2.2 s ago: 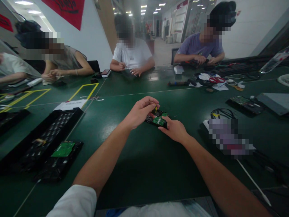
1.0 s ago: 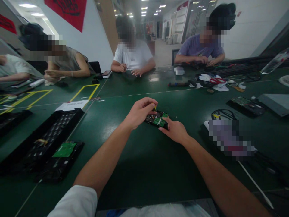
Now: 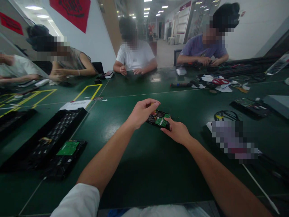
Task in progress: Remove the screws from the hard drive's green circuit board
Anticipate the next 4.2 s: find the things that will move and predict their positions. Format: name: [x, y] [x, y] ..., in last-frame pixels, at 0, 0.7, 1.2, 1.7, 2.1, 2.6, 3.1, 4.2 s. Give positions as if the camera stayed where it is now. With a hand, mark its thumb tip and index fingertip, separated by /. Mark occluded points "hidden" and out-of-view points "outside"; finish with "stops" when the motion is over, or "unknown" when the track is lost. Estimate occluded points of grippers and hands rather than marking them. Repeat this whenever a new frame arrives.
left hand: [159, 104]/[160, 104] [155, 102]/[159, 103] [161, 105]/[162, 105] [161, 106]/[162, 104] [157, 104]/[161, 103] [160, 103]/[162, 103] [162, 106]/[162, 103] [163, 108]/[163, 105]

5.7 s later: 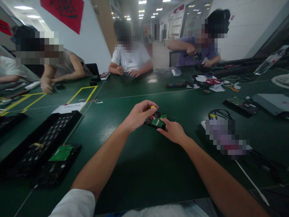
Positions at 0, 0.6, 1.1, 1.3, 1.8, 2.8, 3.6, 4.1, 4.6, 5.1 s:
yellow and black screwdriver: [153, 108] [153, 109] [151, 110] [153, 110] [152, 108] [153, 105] [156, 103] [152, 104] stops
left hand: [158, 108]/[157, 107] [155, 106]/[157, 105] [158, 110]/[157, 110] [158, 110]/[158, 109] [156, 106]/[157, 105] [154, 105]/[153, 104] [165, 131]/[165, 121] [159, 125]/[163, 120] [160, 129]/[160, 122] [163, 131]/[162, 121]
right hand: [159, 128]/[161, 119] [159, 128]/[161, 119] [159, 128]/[161, 119] [159, 128]/[161, 119] [159, 127]/[161, 119] [153, 111]/[151, 101] [156, 102]/[150, 100] [153, 103]/[147, 101] [149, 104]/[151, 104] [151, 104]/[146, 100]

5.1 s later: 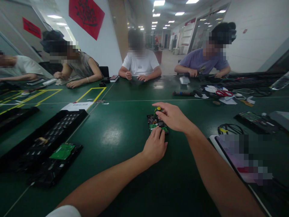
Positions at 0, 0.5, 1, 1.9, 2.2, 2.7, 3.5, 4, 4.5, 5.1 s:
yellow and black screwdriver: [158, 111] [157, 110] [162, 114] [159, 110] [161, 110] [182, 101] [180, 121] [179, 121] [175, 119] [158, 125]
left hand: [167, 142]/[166, 131] [166, 142]/[166, 130] [166, 142]/[165, 130] [166, 143]/[166, 131] [167, 143]/[166, 131] [167, 143]/[166, 131] [166, 143]/[167, 130] [162, 135]/[155, 119] [161, 134]/[154, 120] [160, 134]/[154, 120]
right hand: [158, 112]/[152, 107] [152, 112]/[153, 109] [153, 110]/[156, 112] [154, 109]/[158, 110] [155, 113]/[156, 108] [177, 99]/[177, 100] [179, 127]/[179, 126] [179, 125]/[178, 125] [173, 122]/[172, 123] [156, 128]/[157, 129]

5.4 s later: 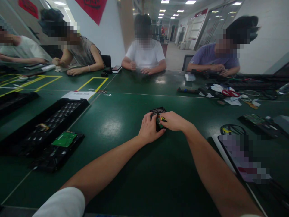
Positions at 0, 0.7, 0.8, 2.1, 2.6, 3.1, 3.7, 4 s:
yellow and black screwdriver: [163, 119] [174, 115] [173, 115] hidden hidden outside [192, 105] [198, 115]
hard drive with green circuit board: [160, 118] [161, 118] [161, 118] [162, 119] [164, 119] [165, 120] [170, 126] [165, 127]
left hand: [164, 129]/[158, 115] [164, 129]/[157, 114] [164, 129]/[157, 114] [164, 129]/[156, 114] [165, 127]/[155, 111] [157, 112]/[152, 106] [166, 137]/[171, 119] [166, 136]/[164, 120]
right hand: [161, 121]/[161, 122] [167, 119]/[174, 119] [166, 119]/[174, 120] unknown

